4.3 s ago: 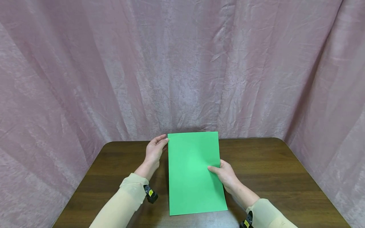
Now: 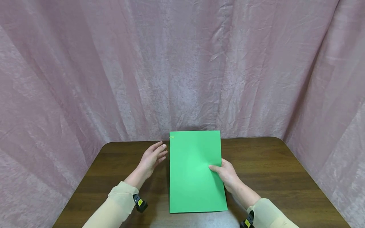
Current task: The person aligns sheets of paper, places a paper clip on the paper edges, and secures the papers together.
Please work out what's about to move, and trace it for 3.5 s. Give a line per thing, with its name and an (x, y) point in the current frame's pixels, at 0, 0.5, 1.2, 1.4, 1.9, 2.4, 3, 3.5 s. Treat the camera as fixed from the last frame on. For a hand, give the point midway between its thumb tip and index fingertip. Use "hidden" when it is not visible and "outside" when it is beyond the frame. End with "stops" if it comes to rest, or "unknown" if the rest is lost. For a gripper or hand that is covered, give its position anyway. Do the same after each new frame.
left hand: (163, 143) (166, 158) (176, 169) (176, 171) (176, 172) (176, 172) (175, 171) (177, 169)
right hand: (208, 162) (208, 161) (208, 161) (208, 161) (207, 162) (210, 165) (214, 171) (215, 169)

